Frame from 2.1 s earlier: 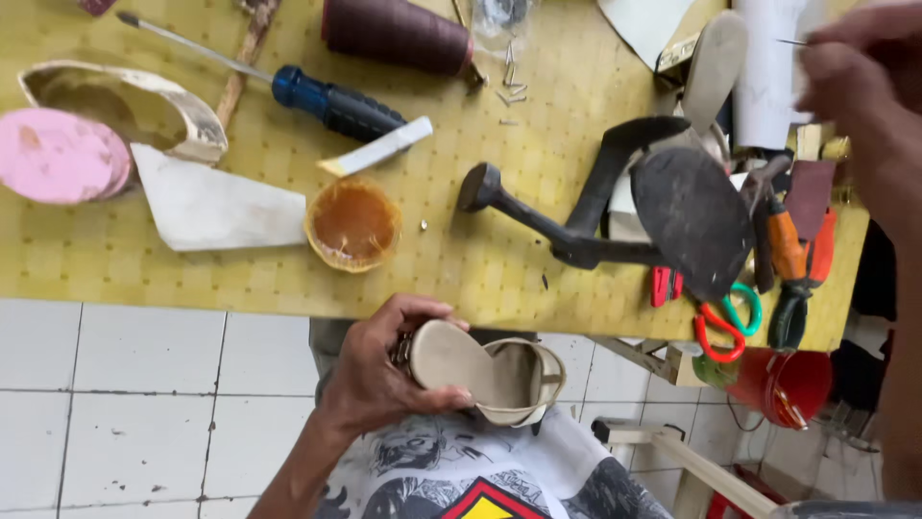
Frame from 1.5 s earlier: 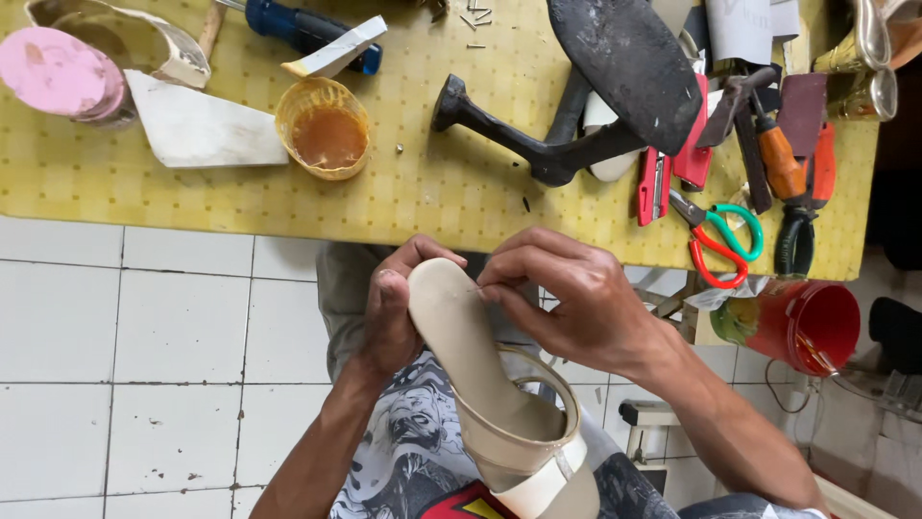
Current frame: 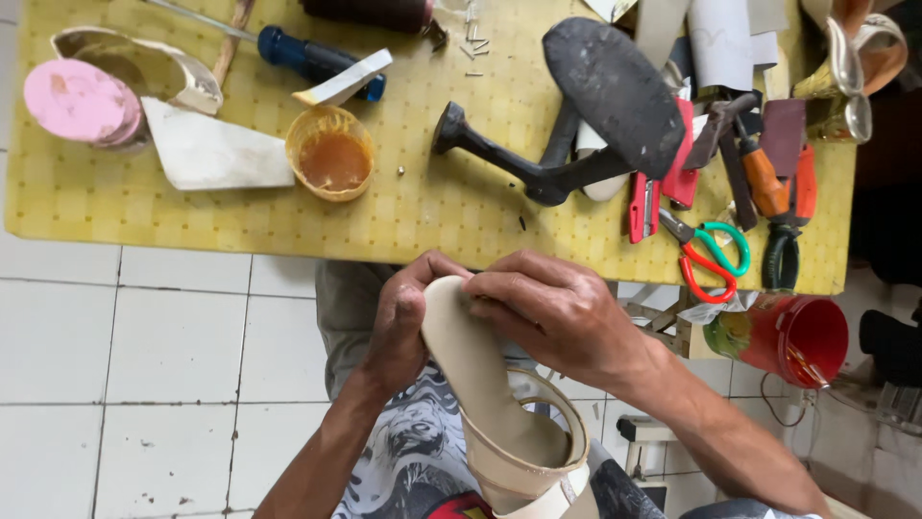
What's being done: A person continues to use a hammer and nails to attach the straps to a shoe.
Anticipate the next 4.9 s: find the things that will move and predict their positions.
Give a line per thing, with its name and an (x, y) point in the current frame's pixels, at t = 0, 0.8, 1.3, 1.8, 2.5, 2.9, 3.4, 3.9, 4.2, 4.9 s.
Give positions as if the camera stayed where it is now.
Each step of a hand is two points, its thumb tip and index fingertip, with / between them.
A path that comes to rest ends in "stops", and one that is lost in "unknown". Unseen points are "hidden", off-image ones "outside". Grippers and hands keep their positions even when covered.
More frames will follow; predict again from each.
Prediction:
beige strappy heeled sandal: (497, 411) (670, 283) (655, 244) (626, 241) (623, 237) (621, 242) (644, 238) stops
dark cobbler's hammer: (728, 148) (728, 148) (728, 148) (728, 148) (728, 148) (727, 137) outside outside outside outside
small metal nail: hidden (766, 58) (757, 34) (724, 41) (730, 32) (718, 45) (753, 35) stops
left hand: (411, 308)/(466, 294) outside/(768, 45) outside/(732, 46) outside/(717, 46) outside/(718, 43) outside/(711, 48) outside/(754, 66) outside/(764, 61) outside/(775, 63) outside/(775, 66)
right hand: (483, 310)/(476, 295) (785, 386)/(631, 218) (836, 288)/(666, 186) (753, 158)/(757, 135) (758, 158)/(760, 135) (717, 178)/(724, 146) outside outside outside outside

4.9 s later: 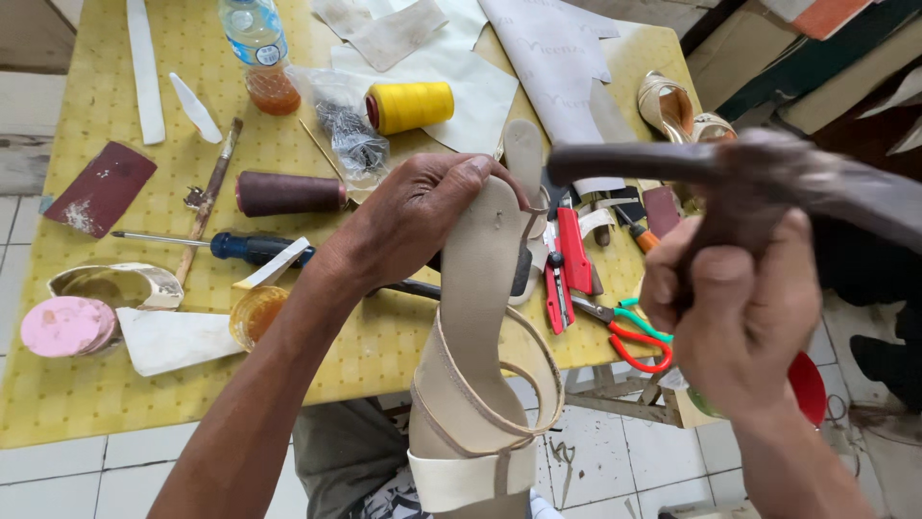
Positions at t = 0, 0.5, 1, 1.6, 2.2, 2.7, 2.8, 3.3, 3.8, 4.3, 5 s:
beige strappy heeled sandal: (474, 356) (472, 356) (471, 354) (466, 356) (467, 355) (462, 351) (467, 357) (465, 356) (463, 362) (465, 354) (460, 333)
dark cobbler's hammer: (749, 199) (824, 219) (621, 231) (677, 212) (667, 226) (668, 221) (766, 245) (766, 232) (607, 250) (586, 228) (588, 216)
left hand: (488, 170)/(525, 225) (486, 168)/(517, 223) (486, 166)/(512, 219) (484, 165)/(517, 220) (482, 168)/(535, 220) (479, 169)/(532, 214) (480, 168)/(534, 212) (476, 169)/(527, 206) (476, 167)/(532, 207) (479, 163)/(511, 197) (464, 170)/(458, 201)
right hand: (713, 253)/(702, 249) (730, 274)/(728, 240) (645, 270)/(620, 285) (669, 266)/(645, 277) (672, 273)/(678, 262) (656, 280)/(626, 271) (672, 290)/(646, 248) (681, 274)/(661, 250) (617, 286)/(584, 276) (617, 258)/(616, 222) (518, 220)/(519, 213)

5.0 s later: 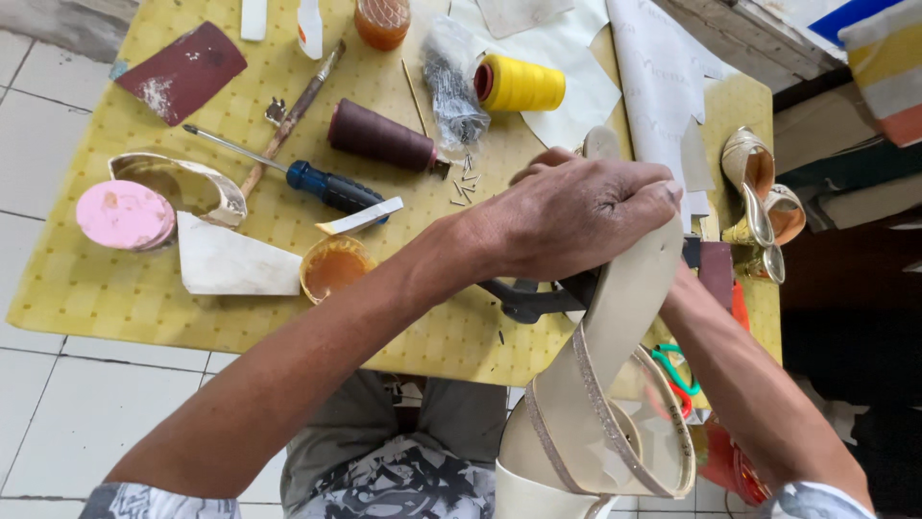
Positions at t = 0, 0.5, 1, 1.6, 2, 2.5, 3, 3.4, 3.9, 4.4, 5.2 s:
beige strappy heeled sandal: (598, 368) (605, 358) (612, 370) (597, 380) (598, 384) (601, 381) (600, 380) (602, 386) (603, 389) (595, 394) (592, 389)
dark cobbler's hammer: (717, 273) (728, 266) (728, 266) (728, 266) (728, 266) (728, 266) (728, 266) (728, 266) (728, 266) (667, 287) (761, 372)
small metal nail: hidden hidden hidden (712, 226) (683, 265) (677, 269) (677, 269) (672, 278) (673, 272) (671, 281) hidden
left hand: (667, 202)/(632, 229) (677, 181)/(675, 218) (688, 188)/(676, 239) (670, 204)/(659, 247) (674, 200)/(645, 256) (678, 199)/(645, 255) (678, 199)/(646, 258) (680, 203)/(643, 257) (681, 202)/(655, 261) (699, 212)/(662, 268) (692, 209)/(683, 266)
right hand: (614, 247)/(617, 240) (568, 185)/(568, 174) (556, 151)/(549, 133) (734, 239)/(736, 216) (694, 276)/(691, 267) (686, 281)/(688, 273) (685, 279)/(688, 274) (683, 285)/(687, 283) (776, 287)/(795, 258) (683, 332)/(695, 291) (760, 405)/(732, 381)

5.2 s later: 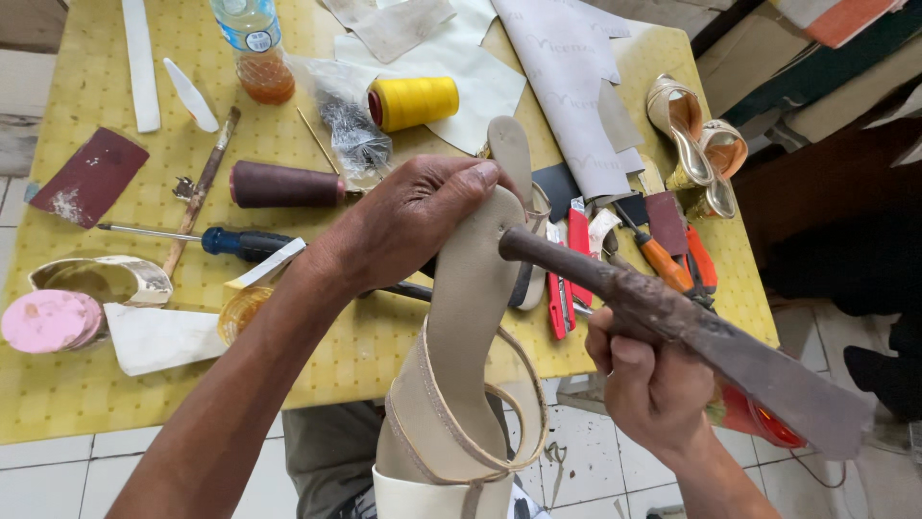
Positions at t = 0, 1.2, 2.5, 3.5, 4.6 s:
beige strappy heeled sandal: (454, 368) (456, 369) (453, 371) (449, 371) (481, 373)
dark cobbler's hammer: (648, 310) (762, 330) (627, 277) (621, 278) (703, 297)
left hand: (492, 177)/(522, 230) (495, 177)/(525, 229) (493, 172)/(523, 228) (490, 176)/(521, 229) (480, 173)/(504, 217)
right hand: (639, 343)/(618, 326) (666, 348)/(648, 324) (610, 323)/(614, 338) (610, 331)/(600, 323) (693, 335)/(682, 318)

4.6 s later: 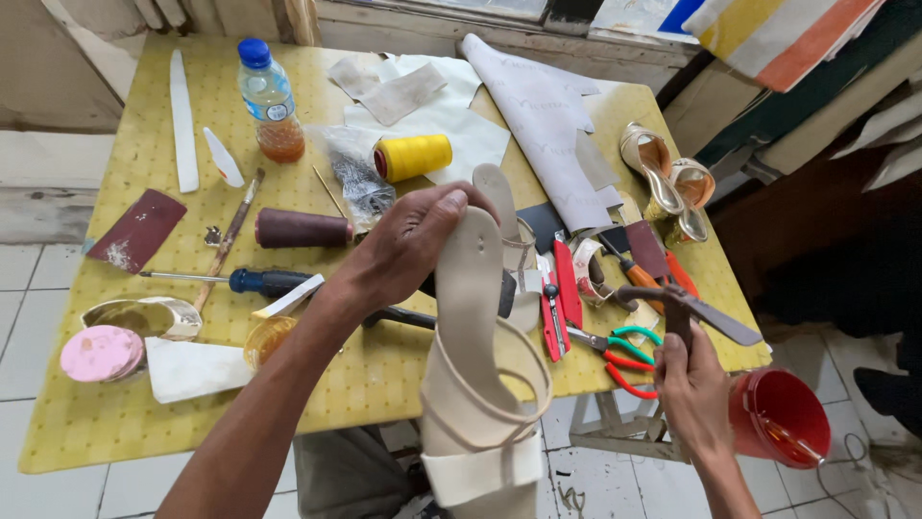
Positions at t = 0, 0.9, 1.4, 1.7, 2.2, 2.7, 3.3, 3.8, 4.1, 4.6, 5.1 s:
beige strappy heeled sandal: (477, 368) (516, 318) (512, 331) (523, 289) (526, 260) (479, 256) (422, 211) (427, 205) (464, 231) (509, 260) (500, 253)
dark cobbler's hammer: (677, 310) (615, 281) (628, 263) stops
small metal nail: hidden hidden hidden hidden hidden hidden hidden hidden hidden (545, 237) (494, 263)
left hand: (466, 204)/(489, 240) (454, 234)/(480, 225) (427, 206)/(449, 227) (428, 226)/(446, 226) (492, 300)/(443, 243) (431, 262)/(430, 258) (411, 202)/(402, 234) (402, 218)/(421, 233) (428, 228)/(440, 222) (479, 277)/(442, 253) (484, 273)/(442, 253)
right hand: (672, 344)/(663, 331) (619, 318)/(629, 290) (665, 416)/(609, 353) (642, 334)/(628, 305) (610, 252)/(594, 244) (590, 148)/(576, 135) (398, 233)/(375, 247) (381, 244)/(387, 246) (383, 208)/(379, 208) (566, 239)/(562, 234) (511, 269)/(508, 268)

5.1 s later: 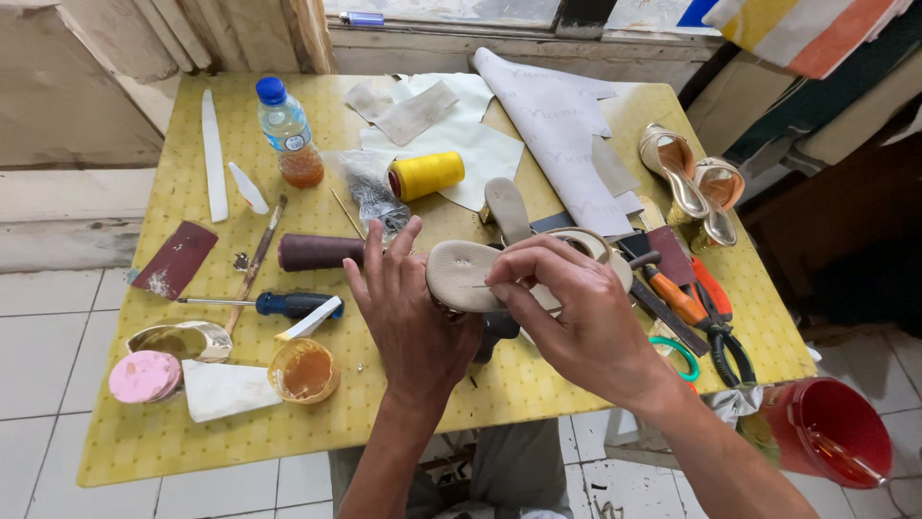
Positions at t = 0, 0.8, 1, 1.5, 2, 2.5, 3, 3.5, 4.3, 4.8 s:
beige strappy heeled sandal: (497, 271) (476, 274) (475, 270) (471, 270) (473, 269) (528, 274) (527, 266) (519, 242) (517, 243) (512, 240)
dark cobbler's hammer: (643, 285) (643, 285) (643, 285) (643, 285) (643, 285) (646, 287) (648, 287) (769, 239) (647, 292) (592, 289)
small metal nail: (483, 285) (472, 288) (471, 286) (467, 286) (465, 284) (464, 283) (467, 278) (477, 266) (476, 276) hidden
left hand: (482, 292)/(439, 274) (479, 291)/(442, 282) (482, 287)/(442, 281) (477, 293)/(441, 281) (473, 324)/(440, 255) (467, 309)/(457, 264) (469, 317)/(456, 257) (482, 305)/(459, 255) (474, 313)/(442, 256) (473, 313)/(440, 258)
right hand: (500, 291)/(497, 290) (489, 288)/(486, 282) (484, 296)/(487, 283) (478, 293)/(483, 293) (491, 288)/(482, 293) (600, 258)/(608, 221) (643, 333)/(657, 291) (741, 288)/(740, 271) (635, 321)/(614, 336) (600, 324)/(576, 308)

